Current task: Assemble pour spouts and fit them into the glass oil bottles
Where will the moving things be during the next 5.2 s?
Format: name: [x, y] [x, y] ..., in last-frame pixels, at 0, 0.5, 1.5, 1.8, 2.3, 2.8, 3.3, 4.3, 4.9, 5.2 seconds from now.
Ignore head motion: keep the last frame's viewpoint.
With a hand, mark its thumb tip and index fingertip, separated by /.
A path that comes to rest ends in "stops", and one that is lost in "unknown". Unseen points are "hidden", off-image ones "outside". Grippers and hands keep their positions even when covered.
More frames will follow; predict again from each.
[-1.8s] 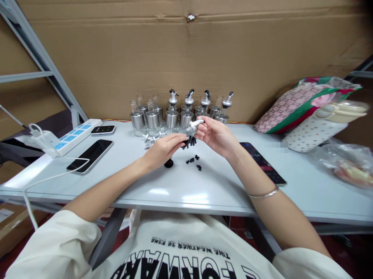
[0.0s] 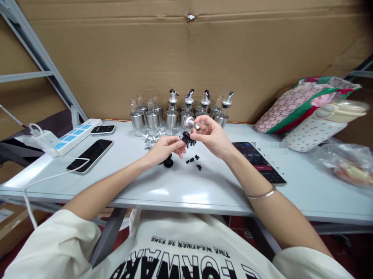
silver pour spout: [190, 122] [188, 126] [198, 126] [195, 130] [194, 131] [191, 134] [190, 138] [188, 141] [191, 143] [191, 144]
black ribbed stopper: [186, 137] [185, 137] [181, 135] [182, 135] [184, 137] [186, 138] [186, 141] [184, 143] [186, 144] [187, 145]
left hand: [188, 142]/[184, 150] [185, 140]/[182, 145] [176, 138]/[174, 142] [176, 137]/[174, 141] [178, 139]/[176, 143] [179, 140]/[178, 140] [181, 146]/[181, 144] [177, 147]/[186, 140] [179, 146]/[187, 140] [180, 148]/[189, 142]
right hand: [190, 137]/[197, 125] [189, 137]/[192, 130] [201, 117]/[201, 123] [197, 122]/[198, 126] [197, 122]/[197, 128] [194, 125]/[194, 130] [190, 131]/[190, 135] [179, 148]/[183, 144] [178, 145]/[179, 149] [181, 146]/[179, 148]

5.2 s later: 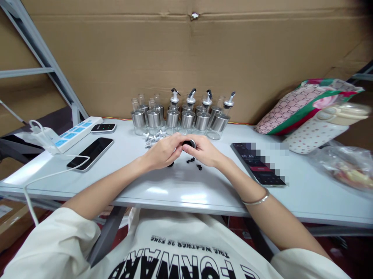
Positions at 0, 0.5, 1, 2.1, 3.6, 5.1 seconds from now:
black ribbed stopper: [188, 144] [188, 145] [189, 145] [185, 137] [181, 147] [181, 148]
left hand: [181, 147]/[190, 142] [185, 149]/[190, 142] [184, 149]/[189, 142] [183, 143]/[190, 133] [178, 155]/[187, 144] [179, 155]/[188, 147]
right hand: [182, 146]/[180, 148] [183, 147]/[191, 149] [184, 148]/[189, 150] [184, 140]/[181, 137] [187, 153]/[181, 145] [185, 152]/[183, 147]

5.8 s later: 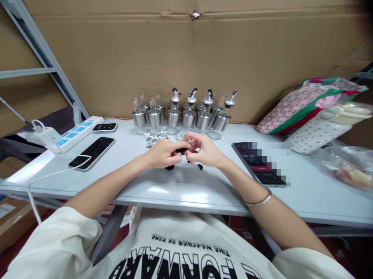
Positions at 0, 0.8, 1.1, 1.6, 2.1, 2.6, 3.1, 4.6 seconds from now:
silver pour spout: hidden hidden hidden [181, 133] [183, 141] [183, 143] [182, 142] [181, 148]
black ribbed stopper: [181, 150] [183, 145] [182, 141] [181, 139] [180, 144] [179, 148] [178, 147] [177, 153]
left hand: [176, 155]/[189, 152] [178, 148]/[188, 143] [181, 145]/[189, 138] [185, 146]/[185, 130] [183, 148]/[186, 140] [179, 149]/[187, 140] [180, 146]/[188, 132] [178, 155]/[183, 142]
right hand: [188, 156]/[185, 149] [188, 150]/[183, 142] [185, 143]/[183, 135] [184, 142]/[187, 137] [188, 142]/[187, 140] [187, 134]/[185, 133] [198, 131]/[195, 134] [205, 145]/[206, 147]

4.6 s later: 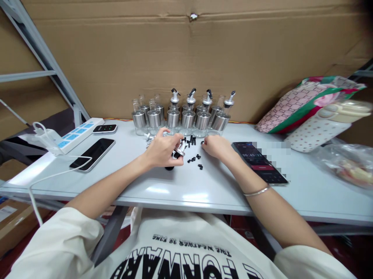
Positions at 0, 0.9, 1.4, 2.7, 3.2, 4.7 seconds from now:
silver pour spout: [181, 148] [182, 143] [182, 143] [178, 141] [185, 151] [198, 136]
black ribbed stopper: [177, 153] [177, 147] [177, 148] [173, 145] [179, 155] [199, 144]
black spout lever: [203, 143] [188, 137] [189, 138] [185, 134] [192, 146] [196, 130]
left hand: [178, 155]/[183, 142] [177, 148]/[187, 129] [177, 149]/[188, 133] [173, 146]/[183, 130] [176, 157]/[194, 141] [179, 146]/[185, 137]
right hand: [205, 145]/[205, 147] [190, 142]/[192, 145] [190, 144]/[191, 146] [187, 139]/[186, 145] [194, 150]/[182, 146] [196, 119]/[198, 138]

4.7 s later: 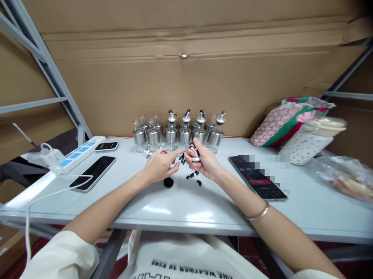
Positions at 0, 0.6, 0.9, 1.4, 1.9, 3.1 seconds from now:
silver pour spout: [194, 153] [199, 151] [200, 152] [213, 138] [204, 150] [190, 164]
black ribbed stopper: [195, 160] [199, 154] [202, 150] [205, 143] [196, 156] [188, 169]
black spout lever: [192, 147] [199, 147] [205, 151] [220, 130] hidden hidden
glass oil bottle with steel sleeve: [154, 137] [154, 137] [157, 136] [170, 151] [185, 189] [186, 192]
left hand: [178, 162]/[183, 154] [154, 130]/[145, 114] [156, 124]/[152, 114] [175, 137]/[168, 121] [195, 176]/[177, 165] [193, 175]/[187, 164]
right hand: [191, 138]/[194, 155] [195, 138]/[200, 153] [198, 141]/[201, 151] [228, 113]/[216, 128] [208, 122]/[203, 115] [182, 148]/[184, 151]

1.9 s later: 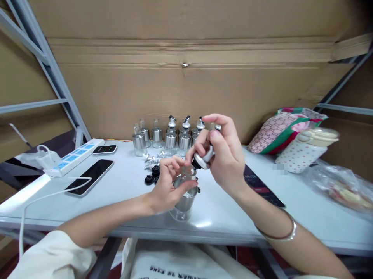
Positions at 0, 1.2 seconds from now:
silver pour spout: [205, 157] [190, 170]
black ribbed stopper: [197, 163] [189, 176]
left hand: [195, 183]/[177, 171] [193, 182]/[187, 170]
right hand: [209, 129]/[204, 123] [182, 154]/[185, 157]

